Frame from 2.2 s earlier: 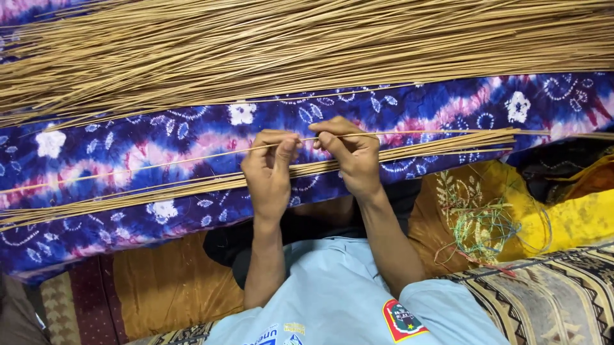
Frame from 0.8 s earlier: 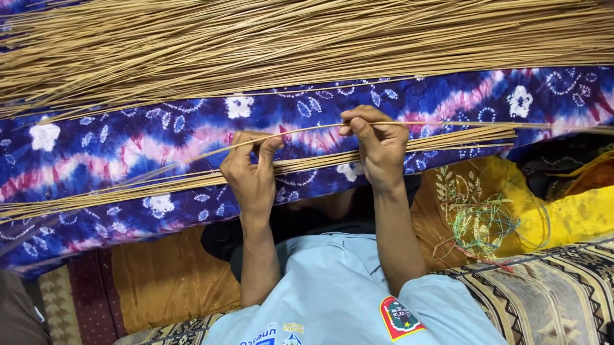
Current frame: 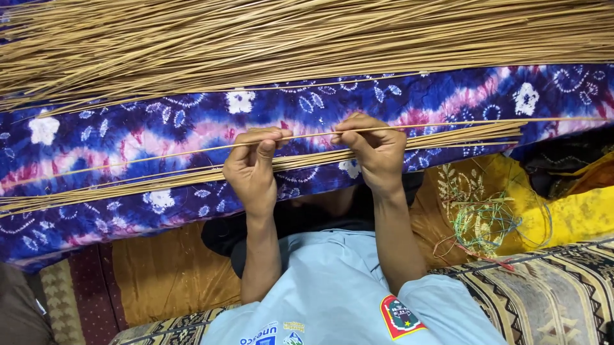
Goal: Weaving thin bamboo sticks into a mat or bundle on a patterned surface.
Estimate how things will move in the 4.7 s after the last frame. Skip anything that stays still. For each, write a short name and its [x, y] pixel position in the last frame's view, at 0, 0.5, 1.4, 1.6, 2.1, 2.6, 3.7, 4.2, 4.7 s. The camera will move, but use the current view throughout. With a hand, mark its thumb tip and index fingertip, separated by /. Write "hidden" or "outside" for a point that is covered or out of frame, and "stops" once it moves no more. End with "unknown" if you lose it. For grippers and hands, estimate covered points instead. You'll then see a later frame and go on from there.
thin bamboo stick: [307, 135] [307, 139] [310, 146] [309, 147] [310, 148] [305, 142] [306, 144] [288, 143] [247, 148]
left hand: [272, 139]/[279, 139] [258, 140]/[269, 141] [267, 149]/[277, 149] [274, 152]/[284, 151] [269, 158]/[282, 158] [294, 138]/[305, 143] [292, 142]/[296, 139] [274, 139]/[285, 138] [294, 137]/[304, 138]
right hand: [342, 135]/[338, 130] [317, 149]/[318, 139] [336, 140]/[328, 139] [341, 133]/[334, 140] [385, 122]/[335, 145] [321, 132]/[329, 109] [360, 128]/[354, 115] [363, 135]/[357, 121] [372, 121]/[367, 112]

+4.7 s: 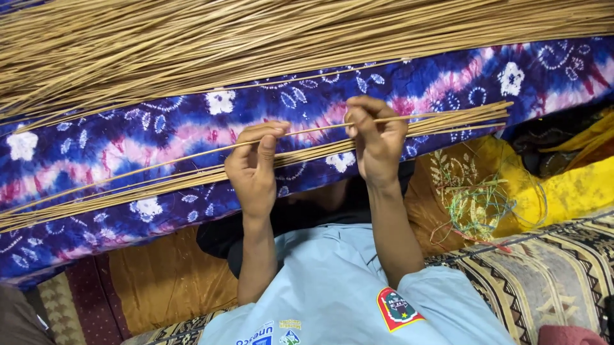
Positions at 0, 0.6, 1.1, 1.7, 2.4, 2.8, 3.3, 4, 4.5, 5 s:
thin bamboo stick: [228, 148] [227, 147] [225, 152] [226, 161] [224, 154] [208, 152] [198, 157] [195, 147] [191, 141] [191, 149]
left hand: [274, 133]/[285, 133] [272, 137]/[278, 136] [259, 141]/[266, 140] [279, 142]/[284, 141] [280, 139]/[285, 137] [292, 133]/[291, 131] [299, 134]/[293, 132] [296, 132]/[290, 132] [342, 135]/[318, 118] [328, 144]/[316, 118]
right hand: [355, 110]/[350, 101] [340, 132]/[332, 124] [355, 131]/[340, 127] [342, 128]/[340, 133] [339, 129]/[340, 116] [341, 121]/[340, 122] [369, 120]/[357, 122] [363, 124]/[353, 119] [362, 128]/[352, 127] [368, 128]/[358, 128]

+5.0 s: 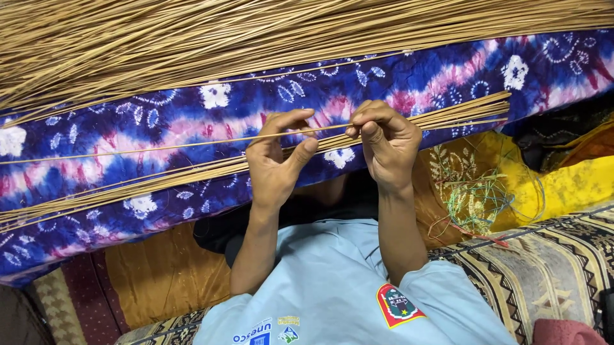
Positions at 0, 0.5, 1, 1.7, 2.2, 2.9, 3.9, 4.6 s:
thin bamboo stick: [182, 145] [183, 153] [195, 145] [232, 105] [209, 108] stops
thin bamboo stick: hidden hidden hidden hidden [384, 58] [438, 54] [341, 80] [376, 85]
left hand: [324, 140]/[312, 113] [317, 131]/[315, 127] [232, 124]/[243, 128] [195, 137]/[186, 131] [202, 125]/[197, 122] [206, 111]/[195, 97] [182, 142]/[209, 130] [207, 164]/[227, 145]
right hand: [365, 123]/[354, 123] [363, 124]/[352, 126] [386, 112]/[376, 114] [465, 45]/[465, 53] [448, 48]/[459, 43] [365, 53]/[370, 54] [276, 102]/[260, 107] [301, 114]/[289, 123]

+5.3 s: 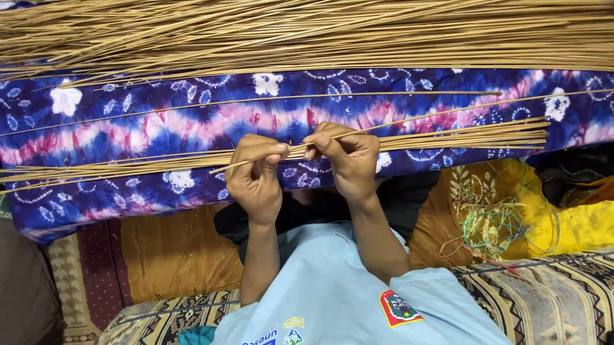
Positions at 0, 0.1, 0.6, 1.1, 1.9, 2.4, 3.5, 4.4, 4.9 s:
thin bamboo stick: [413, 118] [414, 116] [396, 120] [373, 132] [354, 138] [345, 142] [334, 135] [332, 135] [317, 140]
left hand: [279, 152]/[286, 147] [269, 148]/[280, 144] [257, 140]/[277, 137] [287, 140]/[298, 151] [299, 151]/[304, 115] [299, 141]/[313, 148] [294, 139]/[303, 144] [280, 136]/[288, 138] [286, 139]/[294, 143]
right hand: [316, 137]/[307, 145] [327, 129]/[314, 137] [339, 123]/[324, 130] [343, 131]/[335, 136] [337, 138]/[327, 143] [343, 138]/[333, 145] [361, 125]/[359, 116] [349, 140]/[351, 129] [350, 145]/[351, 128]

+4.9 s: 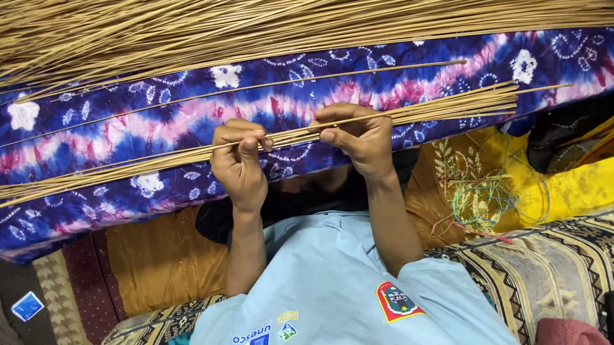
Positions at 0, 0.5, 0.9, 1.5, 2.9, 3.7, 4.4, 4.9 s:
thin bamboo stick: [288, 131] [285, 132] [289, 132] [291, 137] [286, 131] [289, 130] [284, 130] [263, 129]
left hand: [250, 134]/[261, 137] [248, 138]/[259, 137] [254, 138]/[264, 137] [274, 140]/[284, 141] [295, 133]/[281, 128] [270, 129]/[275, 130] [283, 125]/[274, 109] [283, 120]/[262, 109]
right hand: [321, 133]/[320, 115] [321, 130]/[316, 128] [325, 127]/[320, 123] [368, 102]/[335, 126] [344, 115]/[336, 106] [339, 123]/[331, 118] [342, 118]/[335, 110] [350, 107]/[353, 86]

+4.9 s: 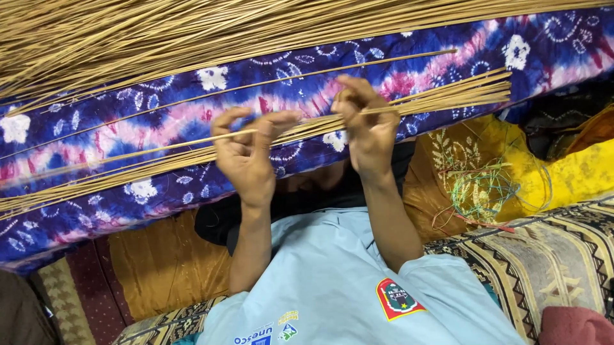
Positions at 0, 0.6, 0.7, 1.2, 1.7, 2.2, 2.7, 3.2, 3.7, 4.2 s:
thin bamboo stick: [249, 131] [236, 132] [226, 137] [203, 142] [206, 146] [203, 140] [202, 141] [200, 138] [203, 138] [213, 137]
left hand: [268, 121]/[246, 111] [268, 120]/[250, 118] [266, 119]/[247, 117] [269, 122]/[252, 120] [255, 132]/[241, 126] [238, 128]/[228, 126] [251, 123]/[241, 122] [246, 122]/[238, 120] [251, 119]/[243, 118] [240, 122]/[261, 119]
right hand: [337, 104]/[339, 82] [340, 110]/[344, 95] [356, 101]/[355, 86] [369, 106]/[338, 109] [427, 115]/[354, 107] [396, 108]/[366, 112] [328, 117]/[317, 118] [317, 126]/[317, 125] [314, 121]/[313, 120] [328, 104]/[327, 115]

